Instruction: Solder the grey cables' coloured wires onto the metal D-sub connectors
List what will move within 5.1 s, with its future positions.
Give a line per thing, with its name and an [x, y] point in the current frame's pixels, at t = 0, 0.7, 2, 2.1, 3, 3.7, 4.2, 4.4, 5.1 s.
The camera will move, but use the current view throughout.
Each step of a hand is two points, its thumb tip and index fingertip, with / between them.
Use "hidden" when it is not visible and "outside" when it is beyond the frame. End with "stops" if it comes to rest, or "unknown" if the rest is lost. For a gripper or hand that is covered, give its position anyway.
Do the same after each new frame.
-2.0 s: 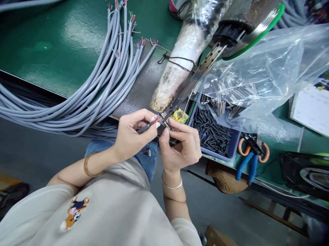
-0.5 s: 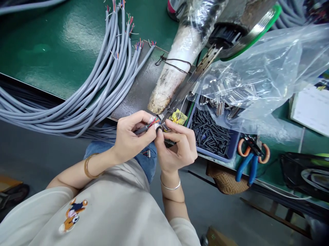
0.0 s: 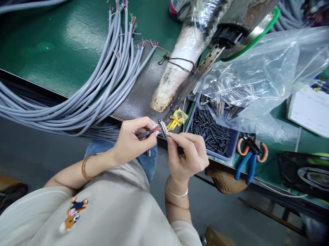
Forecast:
grey cable with metal D-sub connector: [160, 129] [153, 137] [159, 147] [159, 146] [156, 137] [157, 141] [161, 138] [161, 142] [159, 141]
thin silver solder wire: [184, 115] hidden hidden hidden [176, 133] hidden hidden hidden hidden
left hand: [157, 133]/[153, 136] [150, 143]/[147, 136] [154, 153]/[156, 147] [155, 152]/[156, 147] [154, 139]/[151, 139] [157, 148]/[158, 143] [157, 146]/[156, 144] [153, 150]/[152, 148] [155, 149]/[152, 143]

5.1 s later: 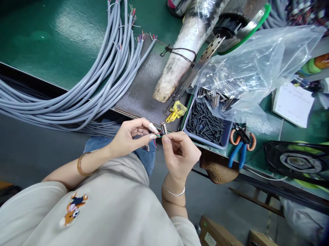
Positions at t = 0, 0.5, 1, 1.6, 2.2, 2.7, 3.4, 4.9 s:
grey cable with metal D-sub connector: [161, 131] [160, 131] [159, 132] [157, 129] [156, 139] [148, 143] [160, 130] [162, 115]
thin silver solder wire: hidden hidden hidden hidden hidden [195, 128] [196, 114] [187, 101]
left hand: [159, 138]/[155, 134] [159, 140]/[156, 133] [159, 141]/[153, 130] [159, 136]/[154, 131] [154, 136]/[149, 135] [138, 139]/[134, 143] [164, 139]/[153, 131] [162, 120]/[154, 120]
right hand: [163, 138]/[162, 141] [162, 137]/[161, 140] [165, 133]/[163, 127] [169, 133]/[166, 136] [170, 137]/[166, 133] [172, 161]/[162, 144] [193, 132]/[184, 137] [167, 125]/[168, 129]

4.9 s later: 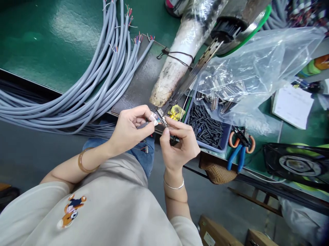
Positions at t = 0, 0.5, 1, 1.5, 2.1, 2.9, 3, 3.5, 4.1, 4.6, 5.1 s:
thin silver solder wire: [184, 105] [181, 106] [180, 106] [178, 107] [180, 104] [177, 106] [178, 106] [180, 104] [185, 101] [182, 103] [177, 109]
left hand: [158, 125]/[150, 125] [160, 122]/[154, 122] stops
right hand: [164, 129]/[165, 133] [164, 125]/[166, 130] [164, 127]/[165, 131] [163, 126]/[165, 129] [162, 127]/[162, 131] [163, 125]/[165, 128] [162, 124]/[164, 126] [159, 126]/[160, 131] [165, 130]/[167, 130] [162, 124]/[163, 125] [163, 134]/[164, 137]

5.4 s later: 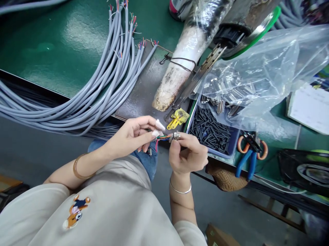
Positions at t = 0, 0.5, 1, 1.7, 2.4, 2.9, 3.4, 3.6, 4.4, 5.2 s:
grey cable with metal D-sub connector: [167, 137] [164, 143] [161, 133] [161, 123] [162, 119] [162, 120] [161, 122] [163, 120] stops
thin silver solder wire: [182, 114] [185, 116] [189, 122] [191, 107] [187, 106] [187, 107] [187, 108] [187, 106] [187, 106] [181, 109]
left hand: [163, 137]/[163, 134] [159, 146]/[158, 147] [161, 143]/[156, 140] [161, 129]/[153, 129] [165, 125]/[155, 124] [164, 126]/[155, 126] [163, 130]/[155, 129] [161, 126]/[156, 127] [158, 126]/[155, 128] [158, 124]/[157, 125]
right hand: [169, 139]/[172, 143] [173, 137]/[174, 142] [163, 141]/[163, 144] [165, 135]/[166, 138] [166, 128]/[168, 131] [164, 130]/[166, 133] [167, 130]/[169, 135] [165, 130]/[168, 134] [164, 130]/[164, 133] [163, 126]/[166, 129]

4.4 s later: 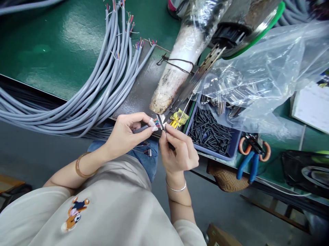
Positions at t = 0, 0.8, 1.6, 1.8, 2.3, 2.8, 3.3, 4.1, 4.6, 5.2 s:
grey cable with metal D-sub connector: [158, 122] [160, 121] [161, 124] [156, 136] [154, 138] [168, 187] [154, 137] [157, 134] [156, 133] [158, 139]
thin silver solder wire: [186, 108] [179, 111] [186, 109] [183, 115] [178, 136] hidden hidden hidden hidden hidden
small black heat-shrink sleeve: hidden hidden hidden hidden hidden [216, 132] [240, 145] [164, 146] [162, 145] [158, 149]
left hand: [156, 129]/[153, 130] [155, 127]/[155, 128] [154, 135]/[152, 126] [156, 145]/[151, 148] [149, 146]/[147, 148] [158, 183]/[156, 184] [150, 146]/[145, 147] [152, 143]/[150, 144] [151, 142]/[149, 144] [150, 153]/[160, 151]
right hand: [162, 133]/[162, 136] [161, 128]/[164, 132] [168, 132]/[169, 138] [169, 136]/[169, 137] [149, 150]/[148, 154] [208, 125]/[207, 128] [232, 136]/[227, 134] [166, 146]/[163, 147] [167, 145]/[163, 147] [171, 144]/[176, 132]

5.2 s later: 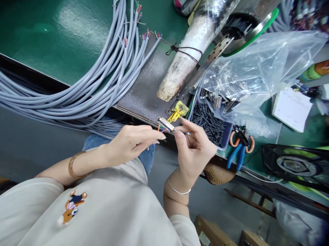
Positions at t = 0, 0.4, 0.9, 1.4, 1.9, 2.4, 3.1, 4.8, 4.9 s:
grey cable with metal D-sub connector: [163, 126] [160, 124] [161, 124] [163, 121] [165, 111] [167, 108] [168, 106] [156, 130] [156, 130]
left hand: [155, 140]/[165, 138] [155, 137]/[160, 140] [156, 131]/[157, 137] [157, 128]/[158, 133] [159, 116]/[158, 121] [161, 111]/[161, 118] [161, 110]/[163, 117] [156, 133]/[148, 133] [155, 133]/[149, 134]
right hand: [175, 131]/[180, 121] [170, 130]/[166, 124] [169, 135]/[169, 125] [168, 131]/[169, 132] [169, 123]/[169, 128] [168, 119]/[171, 121] [167, 116]/[169, 117] [182, 136]/[191, 136] [181, 135]/[190, 137]

